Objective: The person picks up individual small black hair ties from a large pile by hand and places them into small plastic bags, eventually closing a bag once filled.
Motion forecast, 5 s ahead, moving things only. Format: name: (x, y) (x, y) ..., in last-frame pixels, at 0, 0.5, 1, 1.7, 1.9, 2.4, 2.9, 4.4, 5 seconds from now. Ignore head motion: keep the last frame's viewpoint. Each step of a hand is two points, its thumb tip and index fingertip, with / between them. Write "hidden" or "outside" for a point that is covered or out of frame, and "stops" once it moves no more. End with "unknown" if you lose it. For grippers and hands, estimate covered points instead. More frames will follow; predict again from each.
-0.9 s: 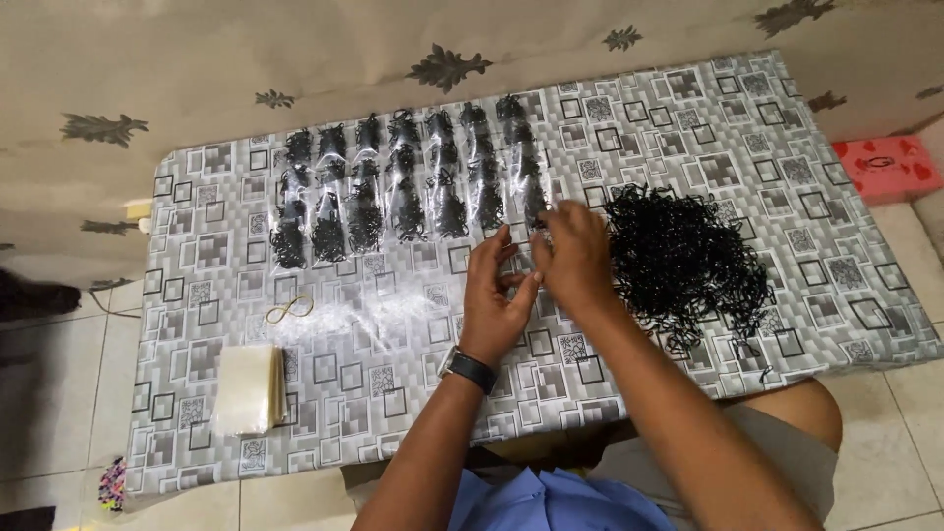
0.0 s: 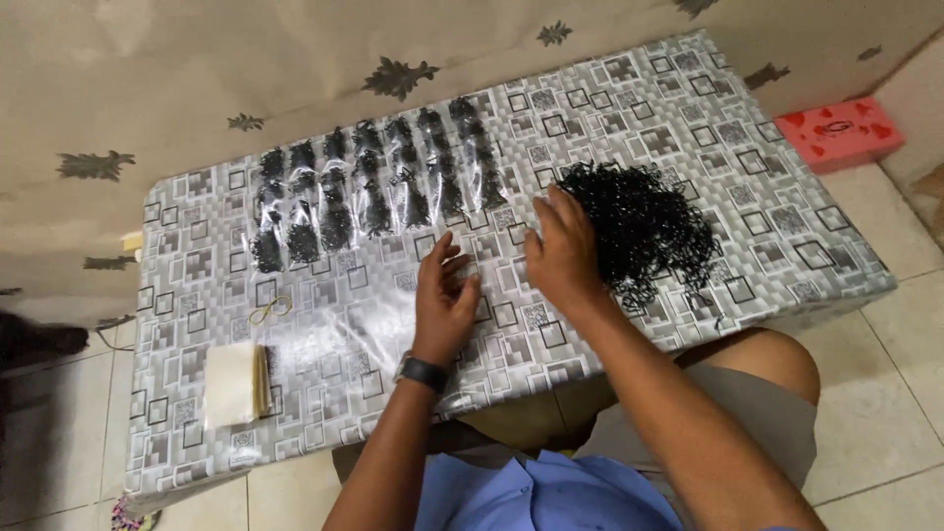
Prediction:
pile of small black hair ties: (637, 232) (626, 233) (622, 237) (616, 231) (622, 231) (615, 231) (613, 233) (624, 227) (607, 231)
left hand: (476, 280)/(448, 233) (411, 277)/(406, 256) (408, 272)/(408, 258) (407, 273)/(407, 259) (408, 272)/(408, 258) (406, 276)/(407, 257) (406, 274)/(407, 256) stops
right hand: (528, 233)/(534, 201) (616, 218)/(611, 202) (592, 216)/(598, 179) (613, 239)/(615, 215) (612, 262)/(602, 237) (624, 248)/(640, 209) (632, 210)/(624, 196) (583, 250)/(599, 209) (621, 193)/(612, 185)

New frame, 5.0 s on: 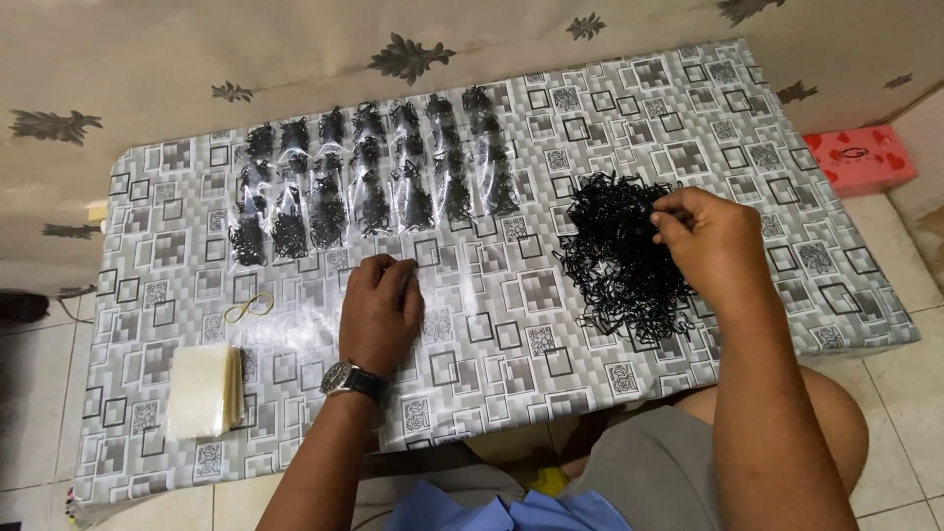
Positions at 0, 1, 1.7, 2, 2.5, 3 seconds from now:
right hand: (657, 222)/(648, 212) (636, 243)/(628, 226) (663, 225)/(656, 212) (678, 214)/(665, 205) (621, 259)/(619, 247) (649, 271)/(647, 254)

